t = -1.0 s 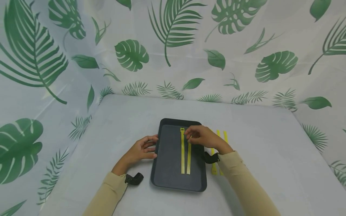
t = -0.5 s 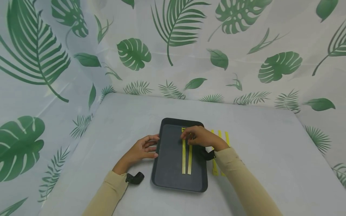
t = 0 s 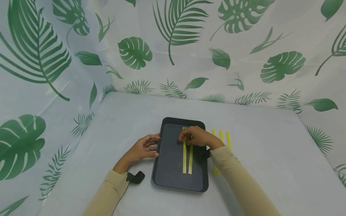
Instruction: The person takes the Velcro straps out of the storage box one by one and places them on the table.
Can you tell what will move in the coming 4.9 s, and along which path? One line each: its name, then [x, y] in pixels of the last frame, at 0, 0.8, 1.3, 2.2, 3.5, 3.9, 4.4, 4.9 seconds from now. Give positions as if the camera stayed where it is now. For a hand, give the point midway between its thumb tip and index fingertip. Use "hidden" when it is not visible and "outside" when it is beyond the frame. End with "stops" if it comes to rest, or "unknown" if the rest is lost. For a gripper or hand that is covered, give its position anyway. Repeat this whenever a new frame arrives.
yellow Velcro strap: [185, 150] [185, 150] [186, 150] [180, 138] [187, 133] [190, 138] [193, 142] [198, 142]
right hand: [189, 143] [190, 143] [190, 144] [188, 138] [192, 132] [195, 135] [199, 137] [203, 137]

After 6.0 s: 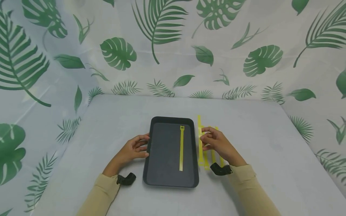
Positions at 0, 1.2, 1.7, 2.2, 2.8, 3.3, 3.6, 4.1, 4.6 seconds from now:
yellow Velcro strap: [201, 140] [219, 143] [225, 144] [228, 148] [228, 149] [228, 149] [225, 148] stops
right hand: [206, 135] [224, 137] [229, 138] [231, 141] [232, 144] [234, 142] [229, 140] [222, 138] [213, 137]

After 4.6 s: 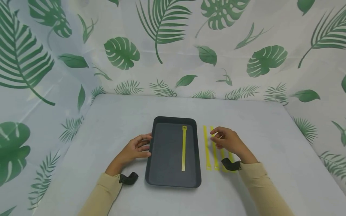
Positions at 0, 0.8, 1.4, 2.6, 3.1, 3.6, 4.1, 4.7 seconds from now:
yellow Velcro strap: [184, 148] [184, 148] [184, 148] [183, 148] [184, 149] [184, 147] [183, 142] [183, 136]
right hand: [215, 137] [202, 133] [192, 135] [188, 144] [188, 145] [189, 145] [188, 142] [189, 135]

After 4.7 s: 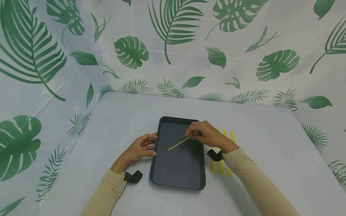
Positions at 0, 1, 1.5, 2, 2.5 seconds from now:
yellow Velcro strap: [189, 137] [193, 132] [198, 132] [203, 134] [208, 138]
right hand: [195, 137] [200, 134] [203, 133] [206, 133] [212, 137]

